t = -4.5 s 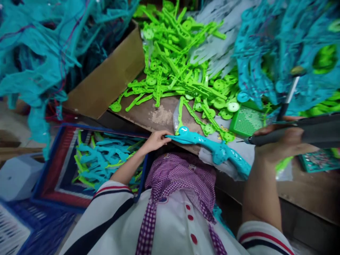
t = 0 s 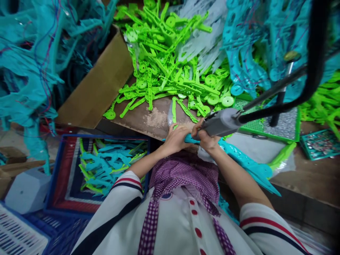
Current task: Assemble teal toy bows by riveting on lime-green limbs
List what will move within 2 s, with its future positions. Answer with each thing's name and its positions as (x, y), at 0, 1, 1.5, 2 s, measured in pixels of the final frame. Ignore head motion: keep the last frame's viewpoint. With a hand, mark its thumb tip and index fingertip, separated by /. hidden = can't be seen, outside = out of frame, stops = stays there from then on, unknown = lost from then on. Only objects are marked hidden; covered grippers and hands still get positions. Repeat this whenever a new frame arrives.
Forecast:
left hand: (194, 144)/(192, 135) (201, 145)/(200, 137) stops

